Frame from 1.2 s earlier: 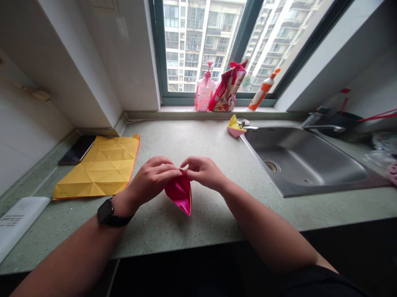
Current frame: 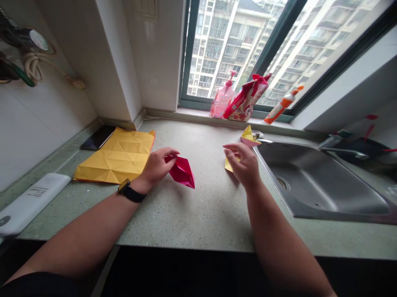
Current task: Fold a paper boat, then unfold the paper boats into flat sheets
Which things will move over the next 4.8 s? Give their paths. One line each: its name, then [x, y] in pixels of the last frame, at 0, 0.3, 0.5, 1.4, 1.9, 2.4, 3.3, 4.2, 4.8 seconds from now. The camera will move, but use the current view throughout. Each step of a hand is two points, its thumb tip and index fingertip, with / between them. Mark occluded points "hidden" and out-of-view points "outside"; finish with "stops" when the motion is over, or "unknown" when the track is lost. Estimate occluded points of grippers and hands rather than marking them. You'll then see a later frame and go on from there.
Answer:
magenta paper boat / sheet: [182, 172] [188, 188] [191, 178] [196, 187] [195, 174] [185, 156] [188, 157] [180, 150] [185, 159]
left hand: [176, 158]/[180, 156] [185, 170]/[192, 165] [188, 170]/[185, 147] [188, 174]/[181, 181] [182, 170]/[180, 174] [176, 157]/[170, 167] [180, 159]/[172, 169] [181, 160]/[177, 169] [182, 158]/[173, 174]
right hand: [226, 152]/[222, 150] [191, 176]/[193, 175] [198, 169]/[200, 173] [193, 166]/[194, 169] [209, 157]/[208, 161] [198, 165]/[199, 166] [189, 171]/[192, 174] [200, 162]/[200, 167] [194, 167]/[203, 149]

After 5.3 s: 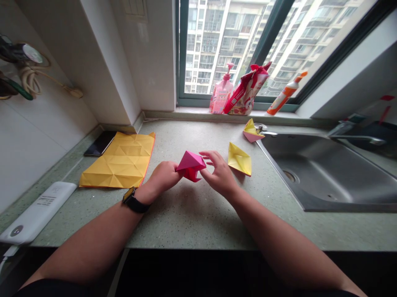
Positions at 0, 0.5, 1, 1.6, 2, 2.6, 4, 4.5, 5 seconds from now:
magenta paper boat / sheet: [190, 165] [197, 163] [193, 168] [193, 176] [194, 175] [200, 167] [193, 173] [198, 182] [179, 153]
left hand: [189, 170]/[186, 178] [187, 160]/[185, 165] [179, 159]/[179, 145] [177, 159]/[187, 153] [180, 161]/[184, 159] [182, 158]/[179, 160] [184, 156]/[189, 156] [193, 169]/[194, 165] [168, 143]/[166, 144]
right hand: [200, 168]/[197, 157] [207, 153]/[202, 159] [202, 165]/[203, 174] [202, 171]/[204, 177] [201, 172]/[200, 177] [207, 159]/[203, 161] [201, 158]/[196, 164] unknown

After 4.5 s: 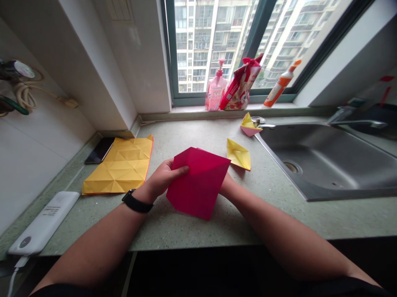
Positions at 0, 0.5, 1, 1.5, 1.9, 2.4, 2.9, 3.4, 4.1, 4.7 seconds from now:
magenta paper boat / sheet: [197, 181] [176, 154] [179, 159] [187, 151] [192, 146] [185, 153] [189, 159] [190, 137] [186, 165] [183, 163]
left hand: [191, 169]/[192, 165] [164, 145]/[163, 146] [164, 146]/[163, 144] [177, 154]/[174, 142] [185, 159]/[186, 161] [191, 170]/[188, 175] [196, 178]/[201, 179] [161, 152]/[163, 149] [183, 169]/[183, 152] [203, 197]/[194, 168]

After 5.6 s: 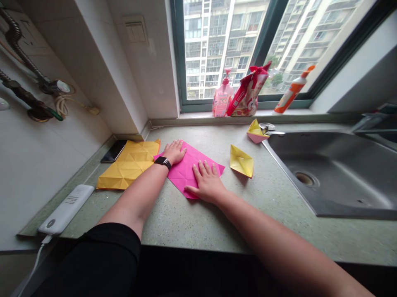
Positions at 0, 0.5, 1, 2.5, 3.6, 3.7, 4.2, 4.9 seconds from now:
magenta paper boat / sheet: [189, 168] [188, 170] [187, 170] [118, 167] [131, 165] [130, 164] [132, 164] [129, 166]
left hand: [185, 149]/[183, 142] [185, 149]/[181, 142] [176, 139]/[176, 140] [127, 132]/[132, 132] [156, 161]/[148, 151] [156, 161]/[148, 151] [156, 162]/[148, 152] [194, 173]/[198, 173]
right hand: [184, 187]/[193, 166] [195, 174]/[206, 160] [205, 167]/[204, 162] [205, 164]/[207, 154] [204, 166]/[204, 157] [205, 166]/[204, 157] [215, 156]/[209, 151] [241, 149]/[242, 151]

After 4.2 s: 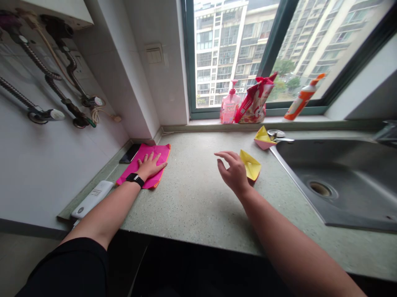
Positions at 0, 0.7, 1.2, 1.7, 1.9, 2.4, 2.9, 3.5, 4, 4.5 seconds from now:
yellow paper boat: [251, 166] [248, 165] [256, 163] [218, 169] [222, 168] [232, 158] [207, 184] [204, 175] [198, 162] [198, 161]
pink and orange paper boat: hidden hidden [243, 158] [205, 165] [208, 161] stops
left hand: [166, 164]/[159, 155] [199, 175]/[204, 175] [198, 176]/[204, 178] [204, 179]/[205, 164] [208, 184]/[211, 171] [211, 185]/[218, 172] [209, 179]/[207, 163] [199, 170]/[203, 162] [191, 164]/[188, 176] [191, 162]/[190, 172]
right hand: [220, 160]/[214, 155] [247, 154]/[248, 156] [248, 149]/[251, 154] [214, 159]/[219, 165] [218, 156]/[222, 161] [235, 149]/[235, 153] [207, 166]/[210, 172] [215, 161]/[216, 165] [214, 158]/[215, 163] [204, 177]/[204, 177]

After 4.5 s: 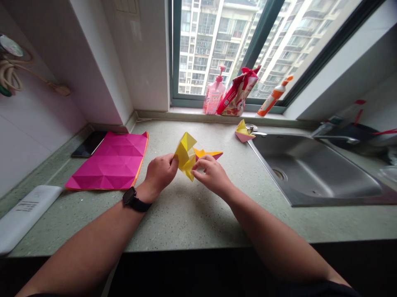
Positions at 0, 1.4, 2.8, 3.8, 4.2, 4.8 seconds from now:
yellow paper boat: [185, 154] [179, 155] [179, 154] [182, 154] [181, 155] [175, 153]
left hand: [177, 156]/[176, 167] [181, 160]/[182, 173] [184, 158]/[186, 163] [188, 162]/[191, 160] [193, 167]/[194, 156] [187, 158]/[188, 153]

